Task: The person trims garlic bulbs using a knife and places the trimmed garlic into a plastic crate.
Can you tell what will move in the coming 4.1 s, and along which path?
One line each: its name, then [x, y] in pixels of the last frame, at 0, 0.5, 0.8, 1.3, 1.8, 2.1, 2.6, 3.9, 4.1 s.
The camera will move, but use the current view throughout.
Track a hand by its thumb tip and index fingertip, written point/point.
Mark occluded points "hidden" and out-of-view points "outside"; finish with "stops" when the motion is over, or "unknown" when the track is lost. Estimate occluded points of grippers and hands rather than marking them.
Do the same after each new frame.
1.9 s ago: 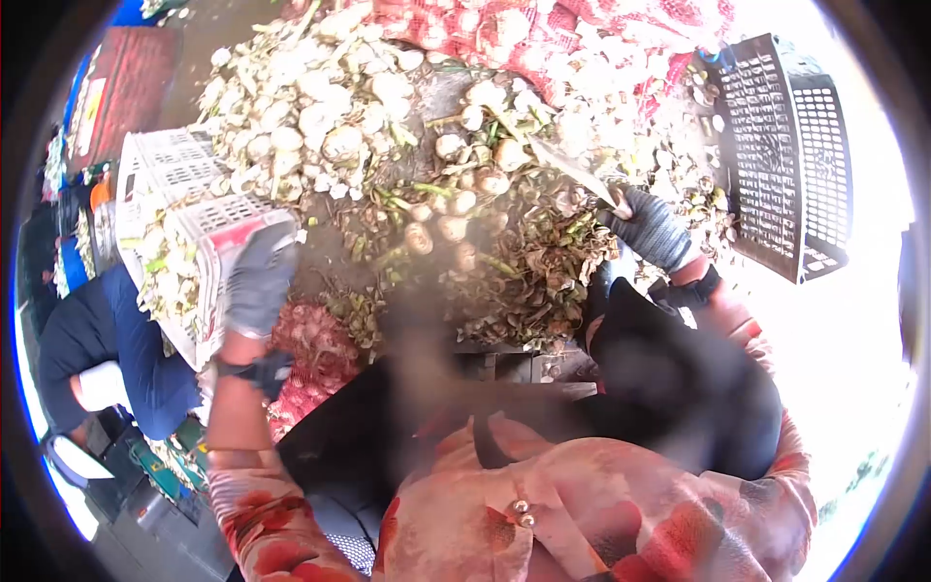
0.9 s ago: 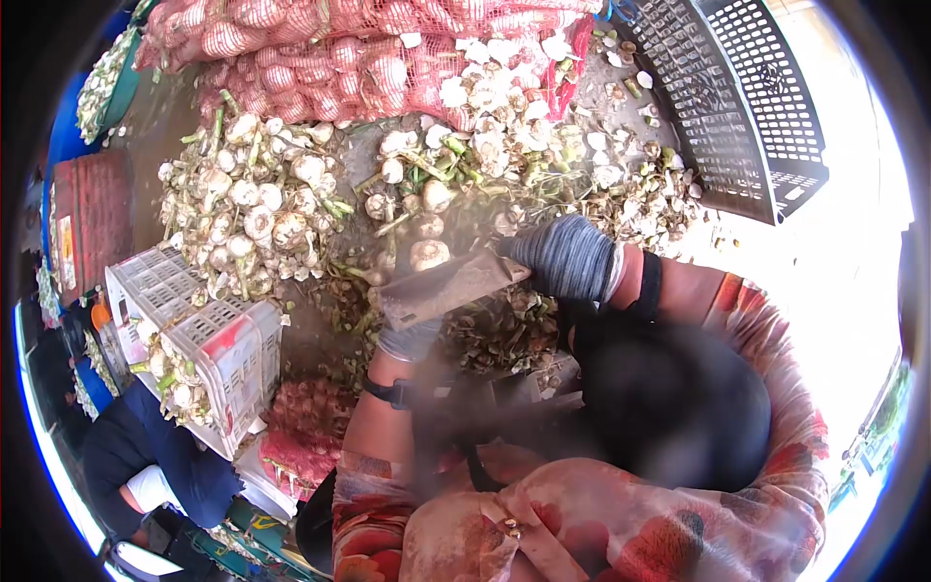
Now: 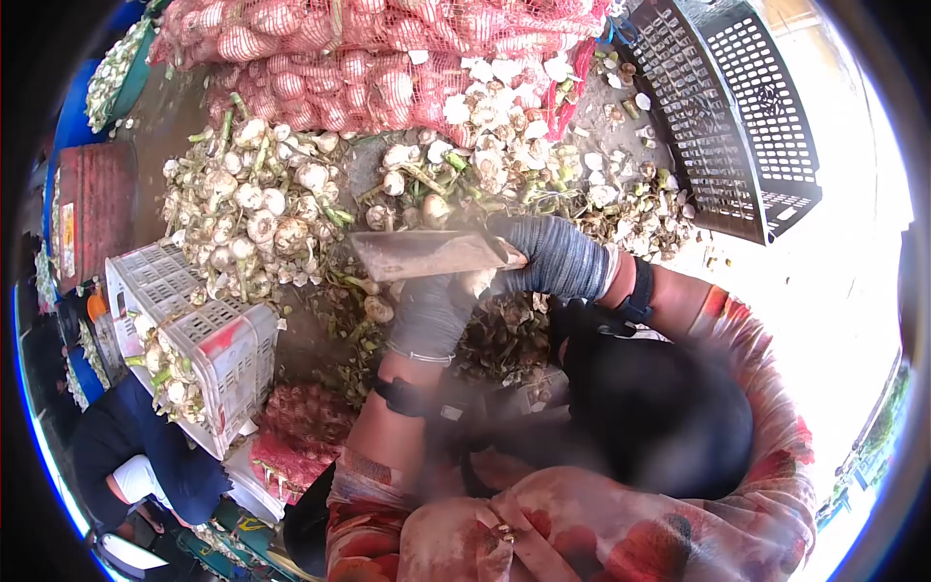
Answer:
broad-bladed knife: [433, 253] [521, 203] [498, 196] [518, 211] [527, 206] [490, 130] [454, 281] [523, 195] [476, 221]
garlic bulb: [474, 281] [214, 352] hidden hidden hidden hidden hidden hidden hidden
garlic bulb: [436, 208] [436, 208] [436, 208] [446, 227] [458, 250] [469, 251] [448, 236] hidden hidden
left hand: [461, 255]/[452, 228] [186, 342]/[195, 332] [136, 332]/[140, 314] [447, 212]/[443, 196] [469, 259]/[466, 238] [504, 272]/[472, 208] [452, 255]/[454, 225] [398, 191]/[382, 172] [402, 202]/[403, 193]
right hand: [494, 288]/[488, 241] [553, 236]/[553, 227] [538, 242]/[553, 232] [555, 243]/[568, 231] [550, 243]/[556, 227] [504, 213]/[515, 227] [539, 267]/[531, 245] [562, 230]/[568, 213] [545, 242]/[538, 217]

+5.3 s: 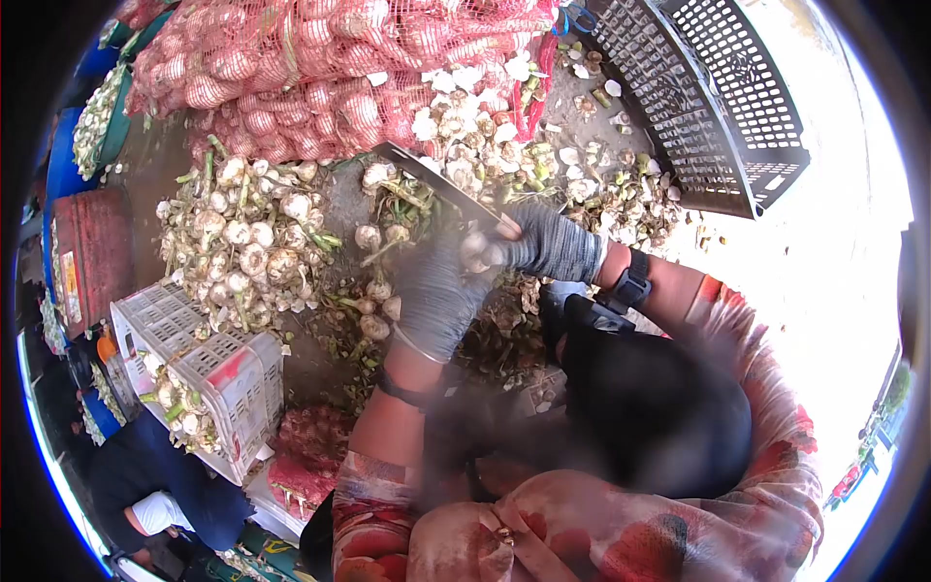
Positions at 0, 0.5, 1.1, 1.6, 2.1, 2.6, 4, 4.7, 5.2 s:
broad-bladed knife: [444, 188] [441, 249] [498, 185] [483, 225] [475, 195] [461, 181] [507, 188] [424, 286] [428, 307]
garlic bulb: [378, 176] [378, 176] [378, 176] [402, 211] [433, 256] [438, 238] hidden hidden hidden
garlic bulb: [368, 236] [368, 236] [368, 236] [368, 236] [368, 236] [368, 236] [361, 236] [407, 256] [432, 267]
left hand: [489, 266]/[465, 225] [440, 251]/[439, 232] [187, 338]/[195, 304] [391, 213]/[386, 196] [440, 255]/[434, 241] [453, 239]/[447, 220] [351, 236]/[338, 228] [420, 286]/[417, 265] [454, 289]/[423, 248]
right hand: [486, 261]/[485, 233] [501, 274]/[498, 230] [539, 225]/[553, 210] [531, 247]/[538, 230] [514, 244]/[519, 222] [491, 234]/[501, 228] [542, 221]/[552, 198] [505, 283]/[495, 263] [513, 292]/[490, 273]

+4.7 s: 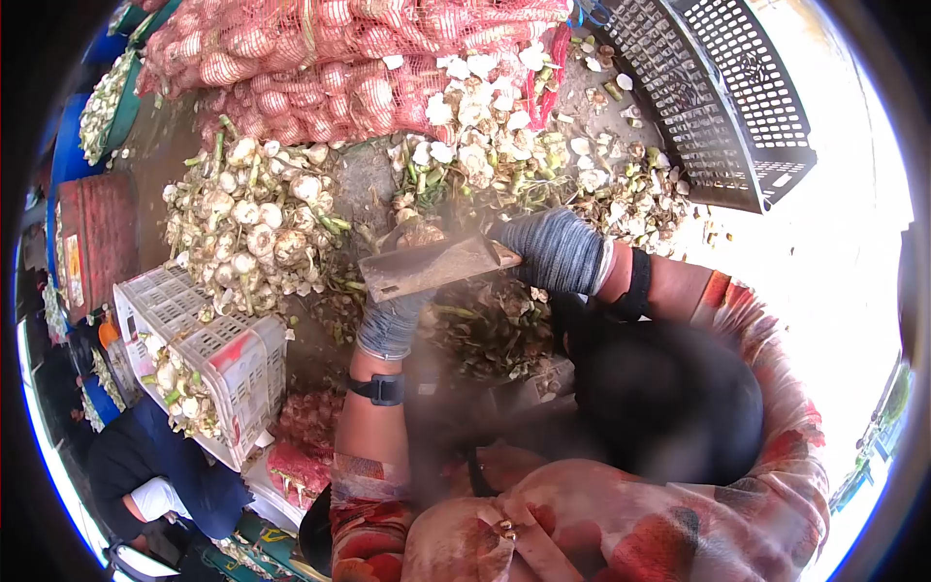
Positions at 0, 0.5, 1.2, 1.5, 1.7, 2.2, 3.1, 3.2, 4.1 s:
broad-bladed knife: [435, 266] [439, 287] [460, 279] [466, 282] [488, 254] [524, 180] [444, 271] [448, 273] [459, 251]
garlic bulb: [419, 236] [445, 247] [443, 249] [449, 251] [454, 245] hidden hidden hidden hidden
garlic bulb: [406, 215] [406, 215] [406, 215] [406, 215] [406, 215] [406, 215] [412, 244] stops
left hand: [431, 266]/[429, 245] [466, 270]/[436, 228] [473, 275]/[441, 232] [473, 288]/[466, 263] [481, 287]/[464, 260] [191, 301]/[193, 281] [426, 276]/[431, 260] [434, 279]/[432, 261] [419, 265]/[426, 249]
right hand: [517, 265]/[507, 245] [525, 275]/[502, 255] [533, 260]/[521, 241] [536, 266]/[524, 250] [548, 248]/[540, 229] [567, 210]/[570, 194] [530, 269]/[503, 242] [531, 267]/[509, 245] [522, 254]/[512, 230]

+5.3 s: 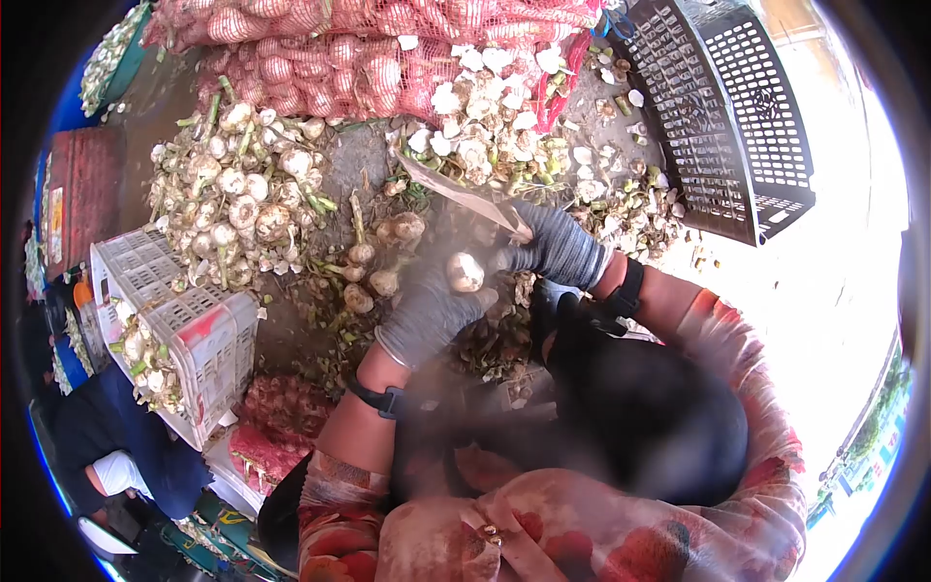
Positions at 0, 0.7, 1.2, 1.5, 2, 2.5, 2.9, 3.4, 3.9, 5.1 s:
broad-bladed knife: [463, 195] [433, 267] [524, 185] [505, 209] [442, 246] [436, 280] [475, 159] [445, 247] [497, 176] [455, 273]
garlic bulb: [407, 227] [407, 227] [407, 227] [407, 228] [399, 225] [434, 240] [482, 235] hidden hidden hidden
garlic bulb: [384, 281] [384, 281] [384, 281] [384, 281] [384, 281] [384, 281] [384, 281] [384, 281] [384, 281] [447, 246]
left hand: [486, 290]/[466, 237] [428, 254]/[426, 239] [148, 305]/[158, 277] [403, 244]/[384, 226] [416, 245]/[410, 221] [445, 265]/[431, 235] [493, 247]/[465, 201] [443, 249]/[435, 228] [287, 232]/[287, 213] [467, 281]/[459, 250]
right hand: [496, 263]/[501, 224] [507, 268]/[505, 238] [554, 226]/[558, 216] [542, 243]/[550, 230] [506, 262]/[504, 232] [514, 271]/[499, 248] [505, 230]/[508, 222] [508, 275]/[509, 229] [528, 224]/[537, 210] [520, 254]/[514, 225]

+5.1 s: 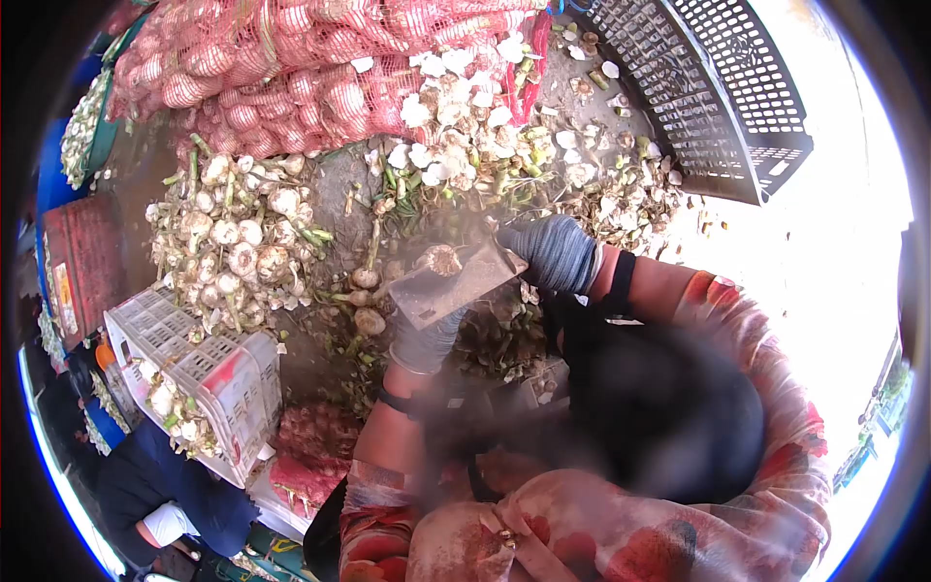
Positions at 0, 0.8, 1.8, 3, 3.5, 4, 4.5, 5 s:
broad-bladed knife: [454, 285] [431, 275] [458, 243] [441, 287] [436, 296] [516, 158] [479, 226] [420, 293]
garlic bulb: [365, 276] hidden [378, 268] [430, 241] [432, 249] [172, 398] hidden hidden
garlic bulb: [359, 297] [359, 297] [359, 297] [359, 297] [359, 297] [359, 297] [360, 287] [389, 270]
left hand: [465, 292]/[452, 263] [413, 259]/[431, 233] [386, 272]/[375, 259] [410, 274]/[419, 252] [461, 284]/[455, 265] [209, 374]/[199, 349] [368, 296]/[352, 273] [414, 287]/[392, 263]
right hand: [516, 256]/[505, 227] [496, 284]/[488, 242] [509, 260]/[514, 239] [523, 265]/[505, 241] [527, 276]/[495, 247] [545, 199]/[552, 182] [522, 247]/[530, 224] [493, 290]/[483, 264]

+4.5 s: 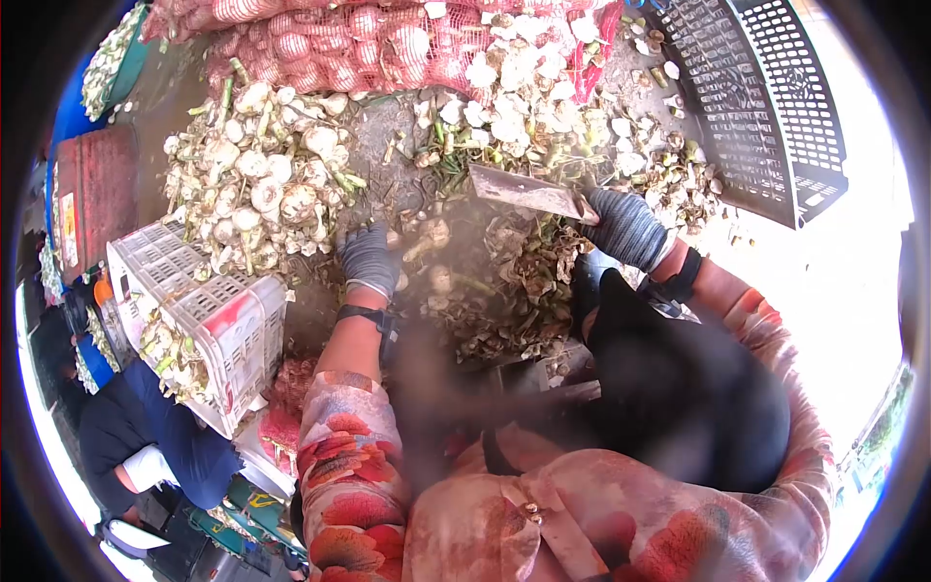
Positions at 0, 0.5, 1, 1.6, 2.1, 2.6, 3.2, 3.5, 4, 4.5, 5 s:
broad-bladed knife: [529, 194] [466, 251] [516, 181] [505, 197] [473, 244] [467, 284] [480, 147] [463, 216] [500, 160] [479, 288] [471, 258]
garlic bulb: [390, 239] [443, 221] [224, 368] hidden hidden hidden hidden hidden hidden hidden hidden
garlic bulb: [390, 276] [390, 276] [390, 276] [390, 276] [390, 266] [441, 244] [512, 235] [505, 254] [486, 231] [461, 207] [471, 216]
left hand: [396, 251]/[383, 224] [460, 243]/[439, 215] [254, 344]/[245, 341] [307, 325]/[299, 305] [415, 266]/[402, 251] [454, 290]/[451, 255] [537, 250]/[497, 189] [470, 211]/[496, 195] [494, 235]/[483, 226] [458, 237]/[486, 218] [489, 234]/[472, 204]
right hand: [571, 222]/[581, 202] [542, 260]/[536, 231] [554, 219]/[554, 195] [551, 229]/[557, 207] [536, 263]/[538, 229] [550, 270]/[520, 237] [525, 236]/[520, 225] [530, 270]/[514, 219] [541, 230]/[552, 201] [549, 268]/[527, 235] [553, 253]/[544, 231]

